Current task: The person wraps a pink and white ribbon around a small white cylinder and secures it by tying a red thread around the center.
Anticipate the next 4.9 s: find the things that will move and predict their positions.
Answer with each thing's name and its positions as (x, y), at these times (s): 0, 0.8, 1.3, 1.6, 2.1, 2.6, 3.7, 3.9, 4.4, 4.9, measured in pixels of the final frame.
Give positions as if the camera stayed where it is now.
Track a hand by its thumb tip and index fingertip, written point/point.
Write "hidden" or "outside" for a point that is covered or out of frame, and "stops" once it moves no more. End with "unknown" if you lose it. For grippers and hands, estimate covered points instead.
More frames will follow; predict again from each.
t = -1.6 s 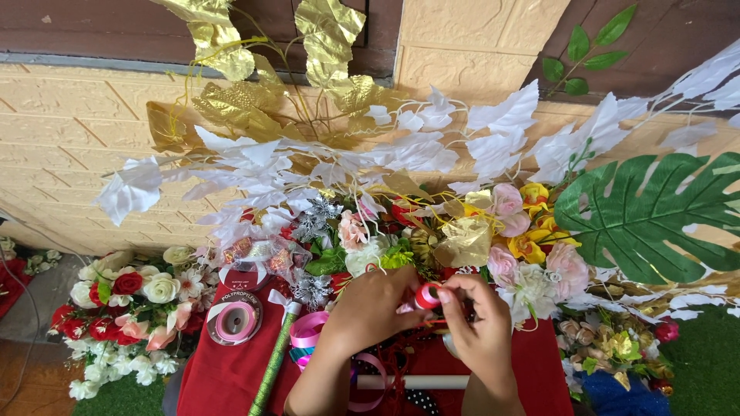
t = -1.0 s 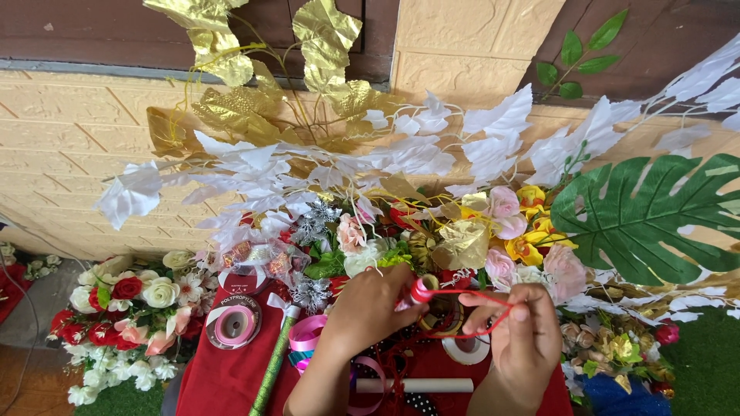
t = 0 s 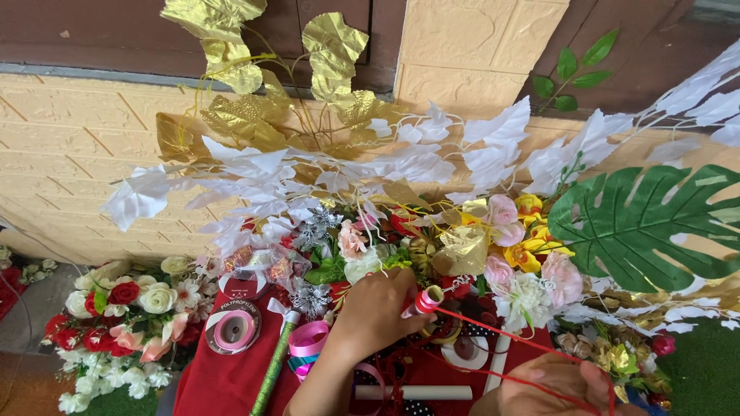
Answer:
pink and white ribbon-wrapped tube: (423, 303) (426, 305) (428, 307) (428, 303) (424, 295) (410, 296) (401, 308) (411, 307) (439, 329) (418, 304)
red thread: (532, 344) (542, 309) (512, 283) (488, 290) (447, 288) (428, 310) (535, 320) (553, 310) (570, 339) (569, 326)
left hand: (429, 318)/(407, 301) (433, 322)/(431, 290) (430, 324)/(429, 294) (429, 322)/(433, 282) (426, 310)/(435, 273) (410, 302)/(416, 266) (417, 308)/(393, 293) (429, 319)/(404, 301) (449, 351)/(435, 321) (432, 322)/(404, 302)
right hand: outside/(588, 363) (599, 370)/(605, 358) (541, 323)/(547, 316) (495, 307)/(496, 302) (455, 293)/(454, 289) (424, 325)/(432, 317) (602, 338)/(593, 334) (621, 355)/(614, 339) (606, 389)/(615, 382) (652, 400)/(690, 343)

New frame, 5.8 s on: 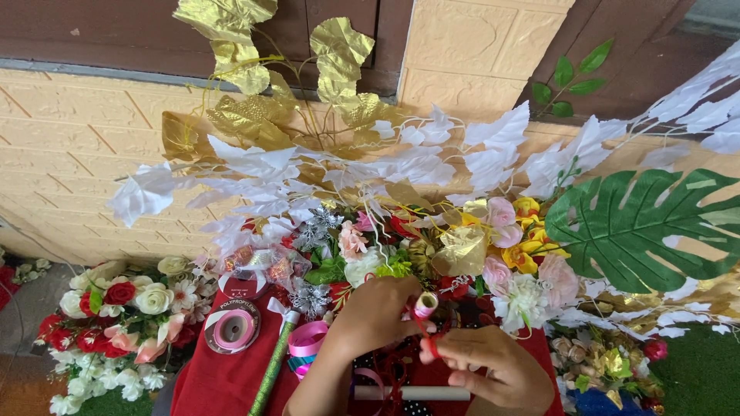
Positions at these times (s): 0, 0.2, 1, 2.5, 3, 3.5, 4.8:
pink and white ribbon-wrapped tube: (421, 309) (424, 320) (396, 307) (374, 283) (288, 330) (275, 366) (307, 348)
red thread: (434, 343) (483, 289) (577, 306) (438, 353) stops
shiny magenta ribbon: (303, 371) (303, 371) (303, 371) (303, 371) (303, 371) (347, 335) (340, 338)
white paper tube: (412, 393) (412, 393) (412, 393) (412, 393) (412, 393) (446, 362) (425, 369)
curled light pink ribbon: (308, 337) (308, 337) (308, 337) (308, 337) (308, 337) (333, 305) (329, 305)
left hand: (428, 328)/(416, 307) (436, 343)/(417, 315) (409, 301)/(382, 297) (370, 285)/(361, 274) (287, 334)/(262, 316) (278, 367)/(263, 355) (323, 359)/(317, 341)
right hand: (449, 375)/(427, 341) (483, 315)/(491, 270) (575, 314)/(607, 284) (474, 320)/(475, 288) (401, 379)/(399, 357) (374, 349)/(375, 328) (353, 347)/(349, 333)

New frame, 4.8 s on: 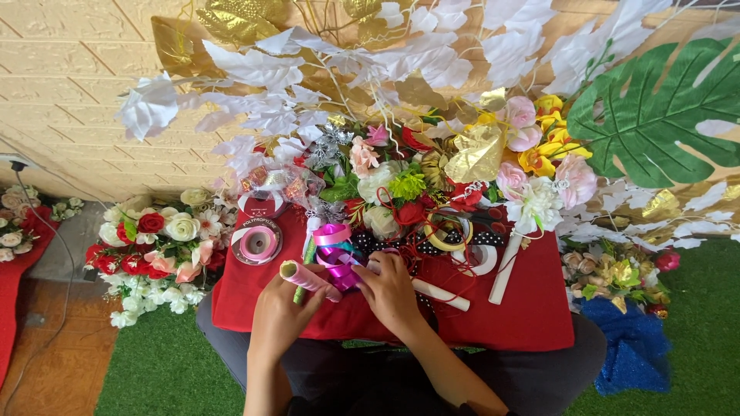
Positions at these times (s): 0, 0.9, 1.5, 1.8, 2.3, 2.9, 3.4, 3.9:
pink and white ribbon-wrapped tube: (310, 281) (303, 276) (300, 275) (299, 272) (305, 270) (365, 263) (366, 259) (383, 255)
shiny magenta ribbon: (341, 270) (427, 255) (447, 260) (451, 248) (502, 239) (557, 229) (460, 238) (458, 275)
left hand: (326, 291)/(319, 274) (319, 286)/(310, 265) (315, 283)/(307, 265) (315, 280)/(306, 261) (320, 281)/(309, 272) (375, 273)/(371, 264) (376, 266)/(380, 236) (387, 267)/(369, 217)
right hand: (359, 279)/(354, 266) (493, 247)/(498, 238) (516, 252)/(518, 235) (522, 214)/(533, 200) unknown

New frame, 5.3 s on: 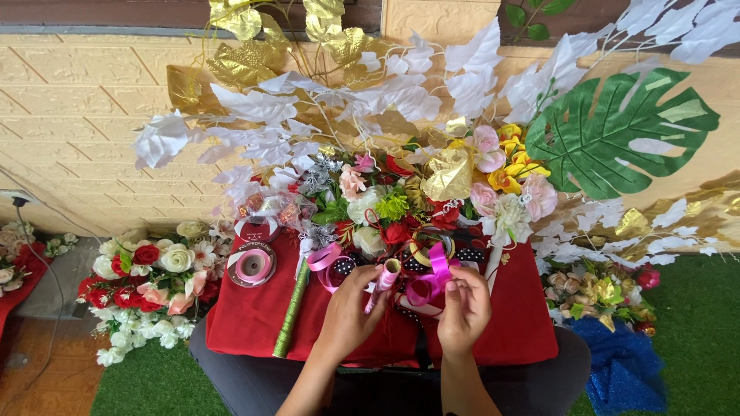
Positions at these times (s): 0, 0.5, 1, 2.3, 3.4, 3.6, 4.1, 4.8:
pink and white ribbon-wrapped tube: (383, 284) (382, 285) (377, 285) (372, 287) stops
shiny magenta ribbon: (431, 277) (425, 278) (420, 278) (442, 274) (441, 276) (441, 276) (447, 277) (447, 278)
left hand: (388, 293)/(381, 268) (388, 295)/(380, 272) (381, 296)/(373, 272) (380, 304)/(367, 284) (374, 291)/(354, 279) (375, 293)/(357, 278) (377, 299)/(364, 280) (375, 296)/(361, 274)
right hand: (451, 284)/(453, 271) (443, 285)/(441, 275) (434, 285)/(430, 274) (405, 278)/(387, 280) (409, 274)/(393, 272) (408, 274)/(392, 273) (397, 272)/(383, 270) (379, 289)/(383, 285)

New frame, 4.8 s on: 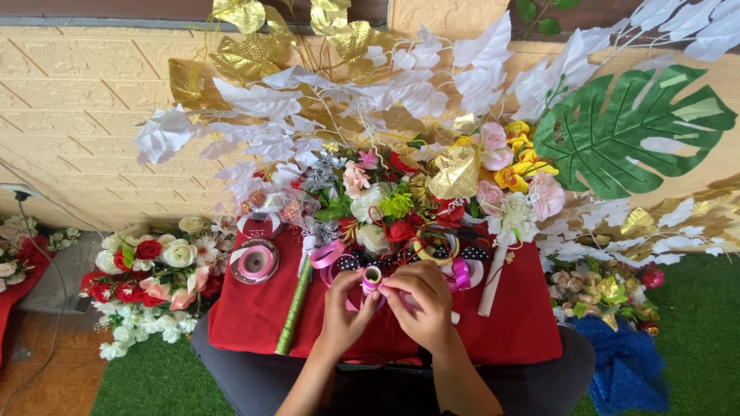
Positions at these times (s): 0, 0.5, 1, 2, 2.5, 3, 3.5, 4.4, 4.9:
pink and white ribbon-wrapped tube: (371, 284) (373, 289) (376, 292) (376, 287) (371, 283) (366, 288) (358, 291) (353, 299) (354, 298)
shiny magenta ribbon: (451, 275) (416, 284) (412, 284) (411, 294) (410, 298) (408, 290) (430, 284) stops
left hand: (377, 293)/(363, 271) (375, 297)/(369, 273) (375, 301)/(374, 276) (373, 297)/(372, 282) (368, 290)/(375, 281) (368, 296)/(369, 287) (360, 297)/(357, 289) (338, 290)/(332, 289) (335, 299)/(331, 290)
right hand: (381, 286)/(386, 282) (382, 287)/(378, 267) (384, 292)/(380, 273) (375, 287)/(393, 278) (381, 287)/(382, 278) (377, 289)/(377, 285) (368, 293)/(366, 284) (339, 301)/(343, 295) (349, 290)/(352, 284)

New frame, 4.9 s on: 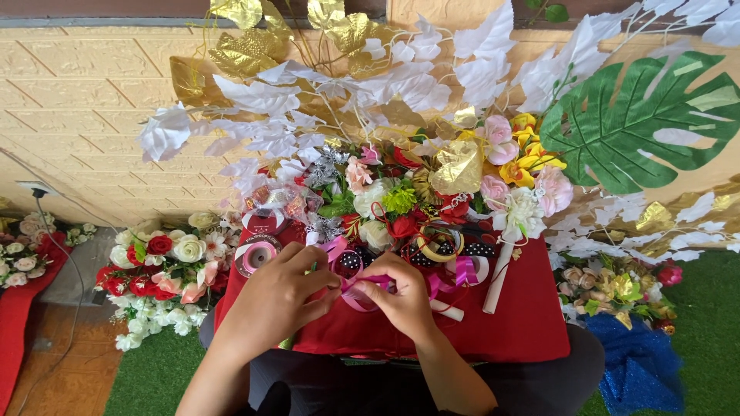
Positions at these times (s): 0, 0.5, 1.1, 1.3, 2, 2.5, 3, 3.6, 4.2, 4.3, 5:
left hand: (340, 293)/(337, 285) (341, 294)/(339, 287) (339, 291)/(339, 283) (331, 290)/(331, 284) (340, 295)/(341, 297) (330, 299)/(332, 285) (330, 276)/(315, 279) (324, 286)/(312, 285) (319, 284)/(311, 281) (321, 287)/(313, 283) (330, 289)/(322, 286)
right hand: (355, 284)/(358, 279) (352, 278)/(352, 275) (350, 273)/(349, 271) (348, 272)/(349, 270) (352, 278)/(352, 272) (343, 278)/(340, 270) (333, 279)/(337, 271) (329, 280)/(333, 270) (341, 279)/(348, 270) (341, 281)/(348, 271) (327, 279)/(329, 268)

